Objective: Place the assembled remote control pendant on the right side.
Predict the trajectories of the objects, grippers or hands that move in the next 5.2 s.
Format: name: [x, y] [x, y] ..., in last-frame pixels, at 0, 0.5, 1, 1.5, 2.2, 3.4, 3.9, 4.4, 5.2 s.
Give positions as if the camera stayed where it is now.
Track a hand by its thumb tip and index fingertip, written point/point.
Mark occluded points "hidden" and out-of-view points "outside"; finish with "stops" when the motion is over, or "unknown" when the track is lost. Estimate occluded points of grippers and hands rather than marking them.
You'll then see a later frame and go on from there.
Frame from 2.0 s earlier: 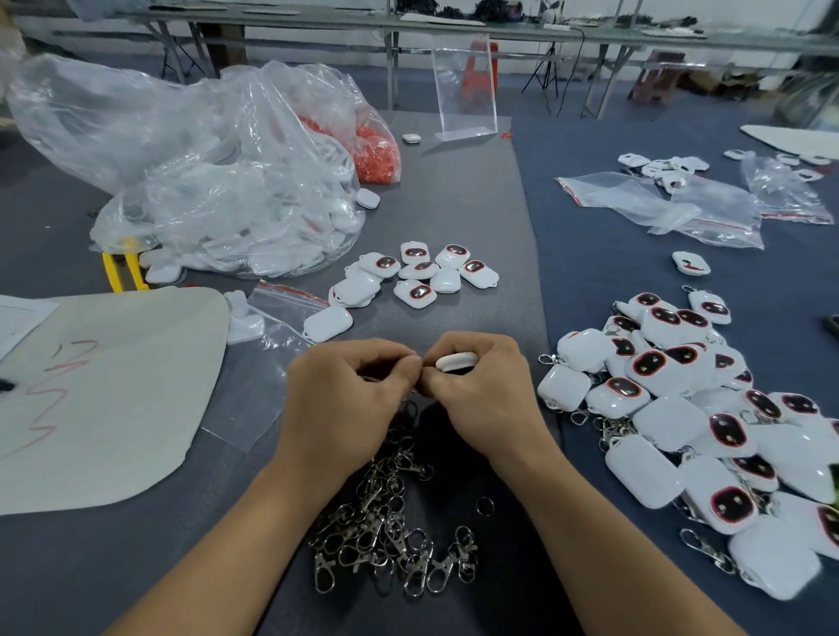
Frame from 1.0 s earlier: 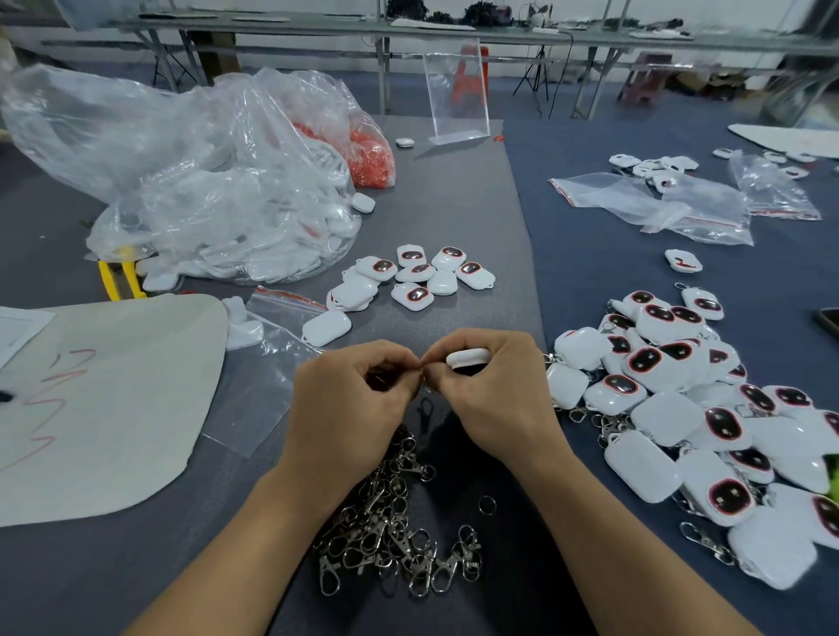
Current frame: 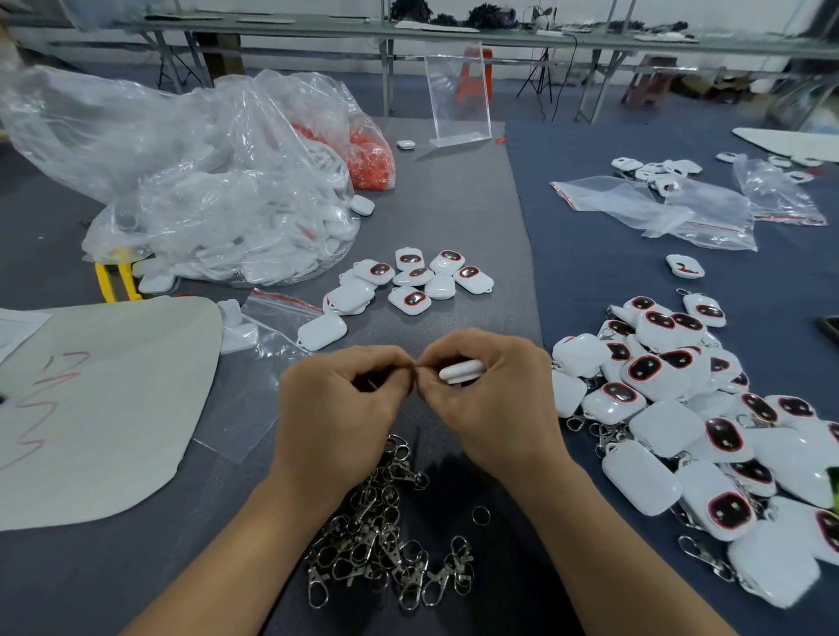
white remote control pendant: [461, 371] [474, 365] [474, 369] [479, 364] [476, 349] [436, 375] [434, 383] [444, 375] [441, 357]
metal buckle with key ring: [414, 370] [423, 372] [424, 383] [426, 380] [377, 358] [410, 398] [411, 402] [407, 382] [412, 368]
left hand: [408, 369]/[421, 357] [420, 372]/[424, 358] [424, 388]/[431, 373] [422, 386]/[428, 375] [376, 367]/[370, 373] [412, 403]/[427, 384] [410, 405]/[416, 400] [409, 397]/[418, 376] [423, 377]/[430, 371]
right hand: [415, 372]/[418, 369] [427, 362]/[421, 362] [433, 372]/[425, 370] [434, 378]/[424, 378] [450, 369]/[437, 360] [433, 374]/[430, 360] [429, 383]/[428, 372] [440, 379]/[439, 364] [434, 358]/[434, 343]

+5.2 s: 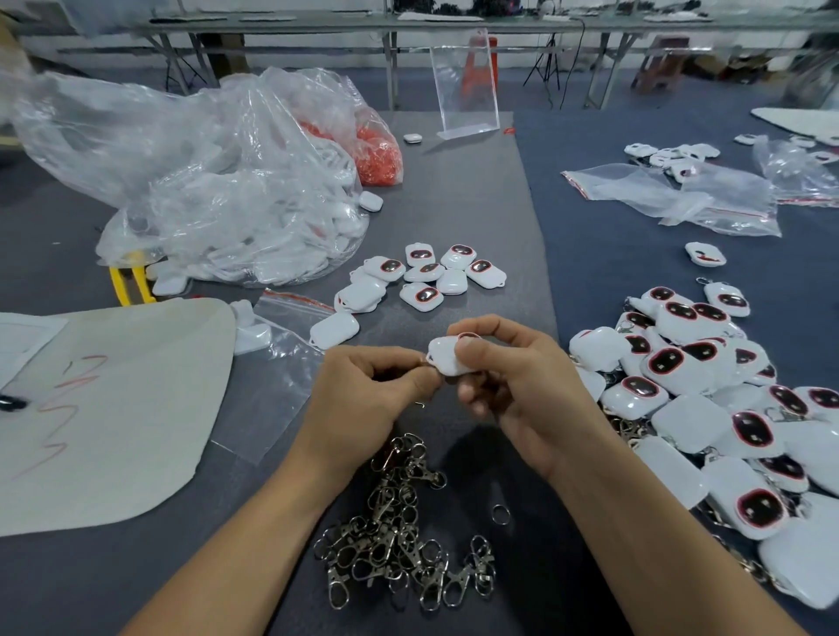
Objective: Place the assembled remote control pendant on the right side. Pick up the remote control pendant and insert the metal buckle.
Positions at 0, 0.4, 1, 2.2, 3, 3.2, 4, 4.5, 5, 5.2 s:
white remote control pendant: [455, 354] [461, 357] [462, 350] [453, 351] [523, 353] [553, 359] [627, 371] stops
white remote control pendant: [334, 330] [334, 330] [334, 330] [334, 330] [334, 330] [334, 328] [423, 346] [462, 366] [471, 372] [468, 371]
metal buckle with key ring: [426, 366] [434, 381] [430, 390] [426, 373] [536, 393] [562, 401] hidden hidden hidden hidden
metal buckle with key ring: hidden hidden hidden hidden hidden hidden hidden [431, 452] [438, 393] [430, 389]
left hand: [437, 375]/[444, 369] [439, 389]/[437, 399] [439, 369]/[454, 367] [441, 375]/[439, 392] [404, 342]/[395, 384] [380, 355]/[376, 329] [422, 340]/[434, 320] [441, 470]/[458, 442] [435, 390]/[444, 377] [415, 385]/[430, 365]
right hand: [448, 356]/[447, 340] [447, 357]/[442, 337] [461, 347]/[443, 333] [457, 348]/[440, 334] [520, 327]/[505, 335] [563, 339]/[539, 359] [416, 375]/[409, 336] [446, 362]/[463, 361] [457, 371]/[468, 360] [439, 390]/[441, 360]

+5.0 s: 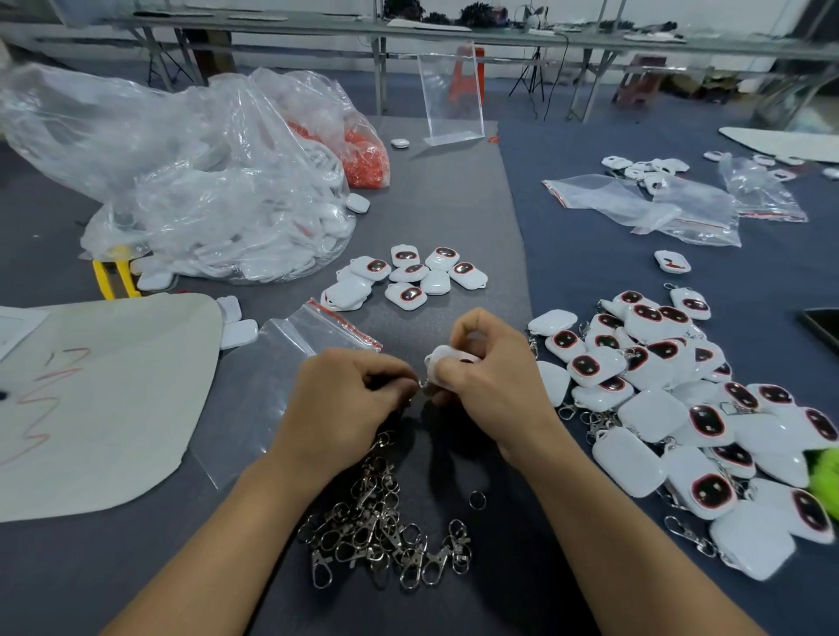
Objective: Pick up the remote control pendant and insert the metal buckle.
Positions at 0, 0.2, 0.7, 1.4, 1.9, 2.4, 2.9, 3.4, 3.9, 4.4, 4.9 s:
white remote control pendant: [451, 366] [448, 365] [452, 368] [463, 360] [456, 360] [459, 362] [455, 365] [461, 360] [457, 364] [442, 379] [462, 353]
metal buckle with key ring: [419, 387] [412, 383] [411, 359] [421, 366] [411, 372] [412, 363] [415, 368] [419, 364] [418, 374] [359, 342] [384, 366]
left hand: [417, 384]/[426, 371] [398, 379]/[413, 359] [410, 368]/[413, 349] [420, 367]/[418, 352] [407, 354]/[413, 353] [407, 361]/[414, 357] [408, 361]/[419, 358] [415, 372]/[422, 356] [415, 384]/[421, 371] [364, 337]/[360, 337] [410, 390]/[408, 388]
right hand: [438, 366]/[448, 356] [421, 384]/[423, 355] [419, 365]/[416, 360] [430, 359]/[420, 361] [413, 365]/[412, 361] [414, 363]/[414, 364] [415, 369]/[410, 367] [422, 367]/[413, 363] [423, 374]/[410, 370] [423, 386]/[397, 375] [451, 367]/[444, 344]

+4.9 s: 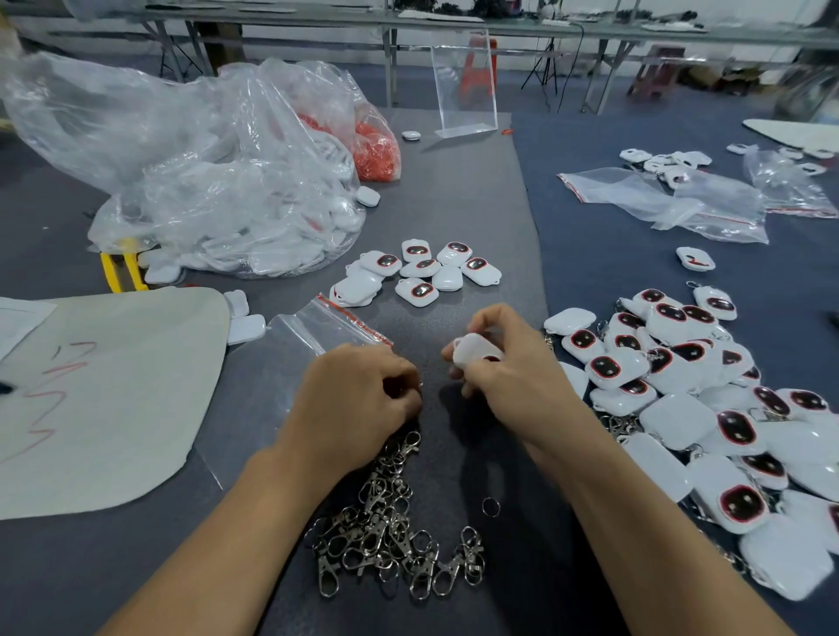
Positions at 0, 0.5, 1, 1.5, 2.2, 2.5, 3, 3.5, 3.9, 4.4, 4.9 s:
white remote control pendant: [477, 353] [447, 359] [442, 371] [444, 379] [457, 362] [457, 371] [455, 352] [459, 344] [461, 349] [452, 359] [458, 353]
metal buckle with key ring: [395, 365] [417, 387] [421, 391] [422, 387] [423, 380] [428, 408] [425, 383] [428, 362] [442, 374] [434, 384] [427, 394]
left hand: [421, 390]/[419, 387] [420, 392]/[422, 386] [423, 392]/[428, 384] [405, 400]/[396, 409] [439, 369]/[433, 361] [437, 391]/[428, 393] [433, 360]/[436, 353] [440, 368]/[444, 354] [447, 362]/[451, 378] [424, 387]/[401, 412] [441, 368]/[445, 377]
right hand: [464, 367]/[458, 342] [442, 358]/[446, 346] [441, 367]/[430, 358] [439, 379]/[433, 375] [456, 364]/[445, 360] [457, 370]/[443, 358] [451, 354]/[437, 343] [460, 338]/[444, 335] [460, 347]/[440, 339] [448, 357]/[438, 346] [459, 351]/[436, 342]

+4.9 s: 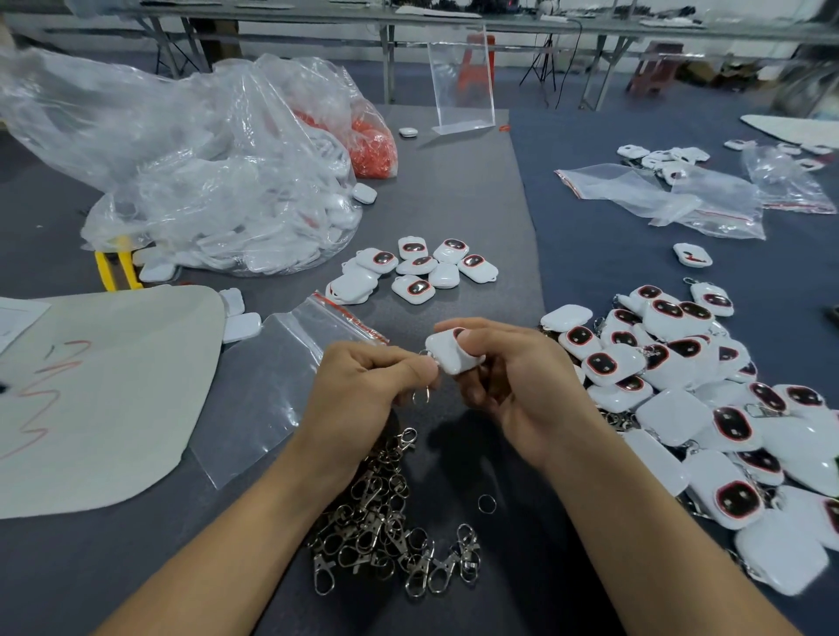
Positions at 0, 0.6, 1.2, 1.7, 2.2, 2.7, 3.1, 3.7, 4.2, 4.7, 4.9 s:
white remote control pendant: [454, 350] [470, 345] [536, 343] [588, 341] stops
white remote control pendant: [413, 288] [413, 288] [413, 288] [410, 287] [426, 326] [459, 355] [445, 361] [451, 365] [470, 361] [468, 367] [474, 362]
metal buckle with key ring: [422, 391] [418, 363] [530, 382] hidden hidden hidden hidden hidden hidden hidden hidden
metal buckle with key ring: hidden hidden hidden hidden [408, 440] [412, 426] [394, 396] [400, 395] [407, 388] [417, 391] [423, 378]
left hand: [436, 365]/[440, 374] [423, 369]/[425, 354] [412, 357]/[415, 361] [411, 370]/[412, 370] [418, 462]/[425, 434] [410, 438]/[433, 408] [394, 370]/[390, 334] [396, 378]/[402, 330] [409, 361]/[418, 349] [419, 367]/[428, 356] [420, 367]/[426, 355]
right hand: [455, 348]/[432, 339] [473, 336]/[456, 328] [560, 326]/[543, 343] [417, 341]/[410, 297] [443, 345]/[429, 324] [445, 364]/[433, 348] [400, 388]/[408, 369] [406, 381]/[407, 376] [420, 363]/[418, 364] [427, 371]/[426, 372] [428, 369]/[427, 371]

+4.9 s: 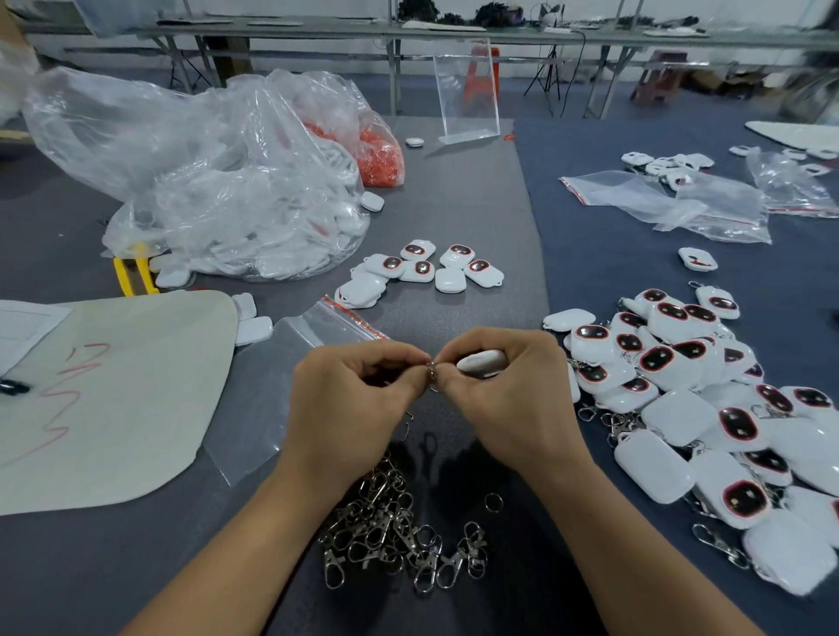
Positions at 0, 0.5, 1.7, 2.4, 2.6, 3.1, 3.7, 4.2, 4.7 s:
white remote control pendant: [481, 362] [489, 360] [480, 368] [476, 362] [465, 365] [455, 362] [455, 382] [453, 391] [462, 374]
metal buckle with key ring: [431, 379] [436, 389] [433, 401] [424, 375] [406, 362] [419, 381] [433, 403] [433, 392] [434, 380]
left hand: [428, 368]/[434, 355] [432, 384]/[438, 375] [425, 399]/[424, 402] [421, 384]/[424, 387] [406, 376]/[402, 376] [435, 407]/[432, 396] [436, 409]/[442, 396] [434, 408]/[433, 399] [436, 387]/[441, 363]
right hand: [436, 370]/[436, 371] [439, 380]/[437, 378] [434, 399]/[429, 395] [426, 381]/[425, 385] [428, 386]/[418, 361] [450, 370]/[451, 336] [455, 381]/[448, 367] [454, 393]/[447, 381] [467, 377]/[455, 362]

